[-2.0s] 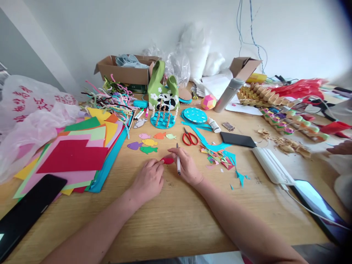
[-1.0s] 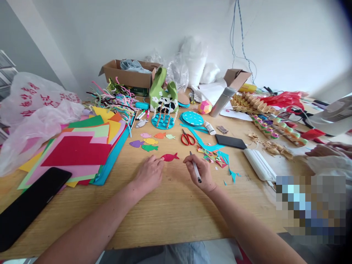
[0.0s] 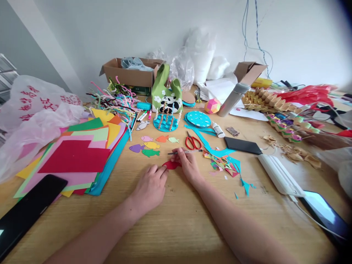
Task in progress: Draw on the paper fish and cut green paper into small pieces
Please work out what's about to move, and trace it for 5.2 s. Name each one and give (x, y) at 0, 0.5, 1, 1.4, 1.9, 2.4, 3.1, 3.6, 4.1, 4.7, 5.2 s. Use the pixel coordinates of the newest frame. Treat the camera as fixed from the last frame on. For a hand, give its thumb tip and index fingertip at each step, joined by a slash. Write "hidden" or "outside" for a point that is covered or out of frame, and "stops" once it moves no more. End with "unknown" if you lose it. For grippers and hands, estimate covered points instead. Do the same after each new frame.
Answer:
right hand: (179, 148)/(174, 153) (173, 153)/(174, 156) (172, 158)/(174, 158) (171, 160)/(173, 161) stops

